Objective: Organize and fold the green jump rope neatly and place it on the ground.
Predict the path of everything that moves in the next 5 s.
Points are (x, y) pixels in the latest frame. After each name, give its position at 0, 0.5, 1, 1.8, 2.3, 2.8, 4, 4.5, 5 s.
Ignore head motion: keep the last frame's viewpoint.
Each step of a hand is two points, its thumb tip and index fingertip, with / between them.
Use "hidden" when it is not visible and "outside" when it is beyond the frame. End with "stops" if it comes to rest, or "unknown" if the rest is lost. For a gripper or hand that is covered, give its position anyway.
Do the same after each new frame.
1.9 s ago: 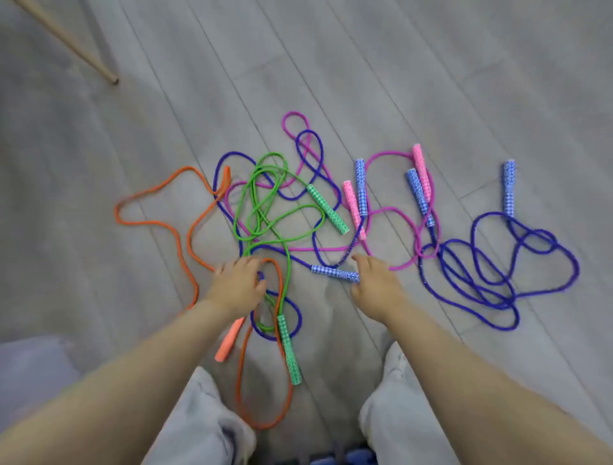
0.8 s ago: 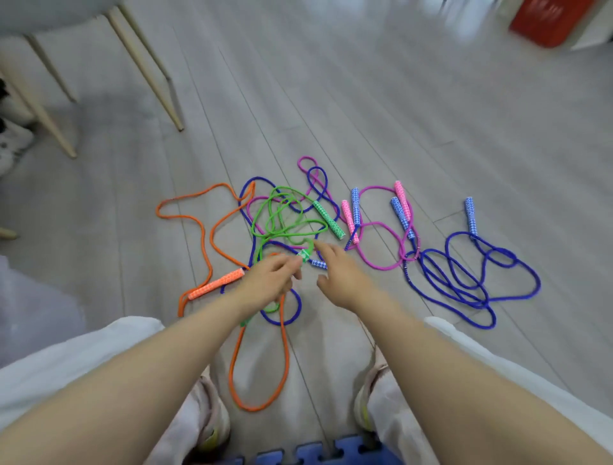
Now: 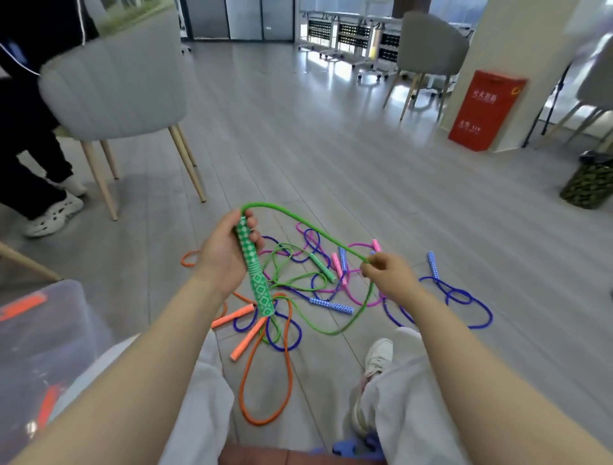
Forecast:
green jump rope with patterned handles: (278, 264) (300, 261) (312, 264) (278, 248) (214, 255) (292, 263) (235, 244) (282, 259) (292, 257)
left hand: (244, 208)/(252, 211) (300, 241)/(312, 244) (313, 251)/(329, 250) (272, 215)/(282, 218) (182, 211)/(191, 211) (293, 238)/(303, 246) (221, 208)/(229, 213) (283, 247)/(293, 243) (305, 250)/(314, 255)
right hand: (361, 265)/(362, 274) (343, 237)/(331, 234) (318, 240)/(321, 243) (319, 243)/(311, 269) (374, 249)/(374, 255) (319, 254)/(316, 254) (366, 229)/(363, 242) (322, 253)/(315, 251) (304, 265)/(308, 265)

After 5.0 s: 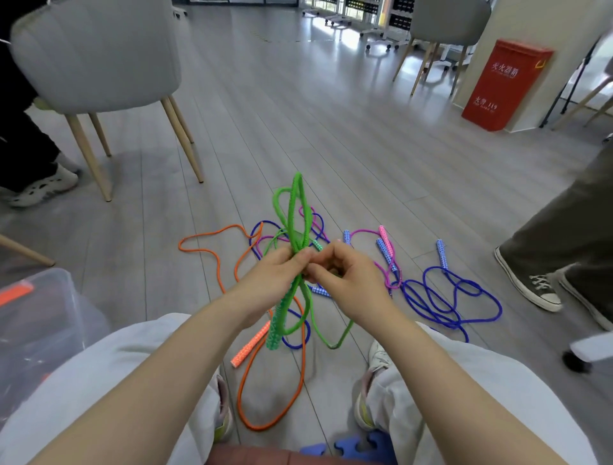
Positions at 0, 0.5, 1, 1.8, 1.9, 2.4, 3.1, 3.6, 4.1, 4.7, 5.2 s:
green jump rope with patterned handles: (295, 254) (255, 255) (244, 250) (305, 273) (306, 271) (229, 236) (290, 266) (291, 263) (216, 228) (284, 263) (303, 281)
left hand: (310, 249)/(321, 255) (250, 214)/(259, 224) (239, 208)/(248, 223) (322, 264)/(325, 277) (323, 262)/(323, 276) (216, 194)/(225, 206) (312, 241)/(313, 252) (298, 238)/(310, 252) (205, 195)/(215, 206) (294, 239)/(304, 254) (317, 261)/(318, 280)
right hand: (309, 266)/(314, 267) (336, 259)/(350, 271) (365, 244)/(363, 255) (324, 257)/(323, 262) (323, 257)/(323, 264) (375, 238)/(369, 238) (320, 258)/(316, 255) (311, 272)/(317, 267) (366, 259)/(366, 264) (325, 262)/(322, 265) (315, 270)/(330, 263)

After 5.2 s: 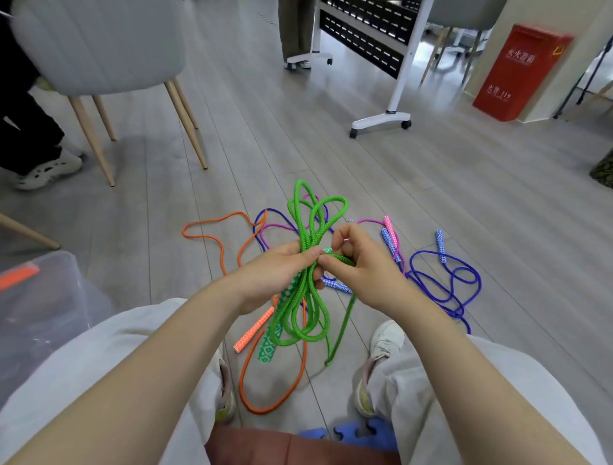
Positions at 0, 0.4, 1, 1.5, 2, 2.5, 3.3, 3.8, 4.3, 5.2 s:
green jump rope with patterned handles: (306, 267) (303, 262) (286, 240) (312, 253) (318, 257) (275, 230) (296, 243) (302, 249) (302, 254) (301, 256)
left hand: (321, 247)/(322, 266) (319, 250)/(318, 260) (298, 230)/(303, 235) (325, 253)/(335, 241) (329, 254)/(338, 261) (281, 207)/(292, 210) (307, 231)/(322, 230) (314, 237)/(323, 231) (310, 229)/(326, 236) (317, 246)/(326, 245)
right hand: (319, 256)/(334, 249) (331, 261)/(330, 244) (351, 254)/(354, 250) (344, 227)/(344, 225) (351, 214)/(344, 224) (326, 257)/(321, 273) (323, 247)/(325, 250) (319, 240)/(318, 239) (322, 246)/(333, 259) (343, 241)/(332, 243)

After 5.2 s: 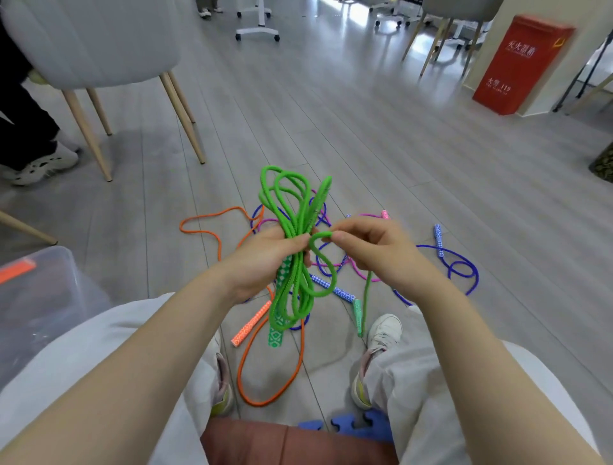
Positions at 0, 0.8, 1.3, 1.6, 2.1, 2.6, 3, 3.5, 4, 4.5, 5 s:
green jump rope with patterned handles: (295, 249) (295, 249) (274, 222) (233, 199) (275, 233) (293, 251) (282, 236) (290, 300) (302, 314) (309, 324) (333, 362)
left hand: (312, 239)/(320, 238) (312, 246)/(320, 248) (285, 207)/(289, 207) (240, 183)/(242, 180) (286, 221)/(292, 222) (305, 230)/(317, 231) (290, 219)/(296, 227) (296, 302)/(303, 302) (329, 298)/(334, 303) (337, 321)/(327, 325) (349, 361)/(328, 361)
right hand: (337, 234)/(327, 236) (314, 256)/(328, 242) (351, 241)/(352, 264) (370, 250)/(364, 264) (330, 234)/(313, 238) (310, 254)/(312, 253) (313, 267)/(318, 268) (311, 275)/(311, 272) (319, 254)/(346, 278) (317, 264)/(361, 279) (309, 258)/(341, 286)

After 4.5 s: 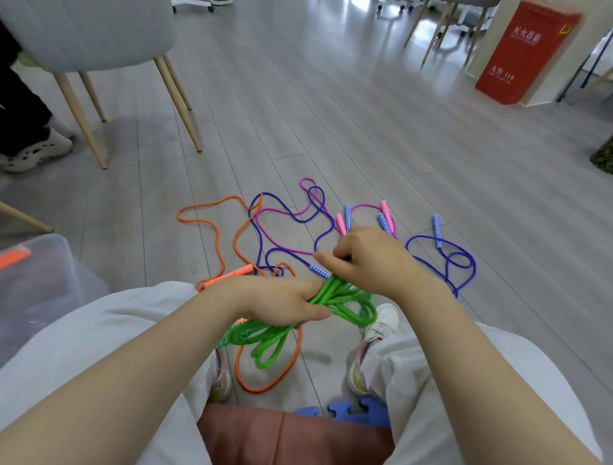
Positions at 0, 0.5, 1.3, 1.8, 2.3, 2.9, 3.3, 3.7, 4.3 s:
green jump rope with patterned handles: (306, 312) (330, 349) (274, 215) (298, 244) (290, 248) (313, 279) (355, 280) (310, 223) (305, 209)
left hand: (334, 309)/(324, 313) (346, 348)/(325, 348) (282, 215)/(265, 204) (315, 250)/(302, 239) (300, 253)/(294, 237) (323, 290)/(321, 272) (350, 294)/(342, 264) (304, 230)/(298, 211) (303, 219)/(302, 209)
right hand: (315, 252)/(359, 267) (307, 245)/(339, 274) (287, 260)/(296, 270) (326, 233)/(335, 246) (307, 256)/(325, 265) (322, 260)/(337, 261) (348, 244)/(353, 251) (305, 235)/(303, 251) (308, 228)/(301, 249)

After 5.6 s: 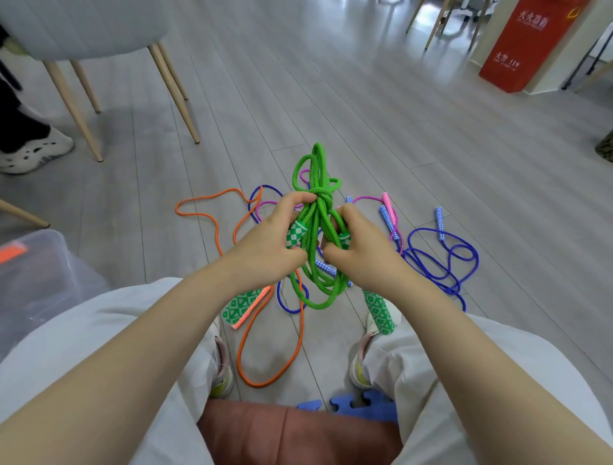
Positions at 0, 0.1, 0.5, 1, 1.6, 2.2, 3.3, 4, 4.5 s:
green jump rope with patterned handles: (316, 230) (315, 233) (301, 230) (299, 222) (280, 217) (277, 208) (265, 206) (272, 208) (272, 211)
left hand: (301, 255)/(319, 201) (295, 249)/(316, 202) (315, 227)/(312, 228) (309, 209)/(308, 222) (291, 204)/(293, 203) (284, 182)/(301, 193) (277, 182)/(275, 194) (290, 193)/(281, 200) (271, 175)/(286, 201)
right hand: (325, 243)/(333, 234) (325, 243)/(331, 234) (323, 248)/(320, 234) (324, 246)/(319, 229) (327, 248)/(320, 231) (297, 244)/(299, 225) (297, 241)/(293, 223) (306, 250)/(328, 269) (310, 252)/(307, 240)

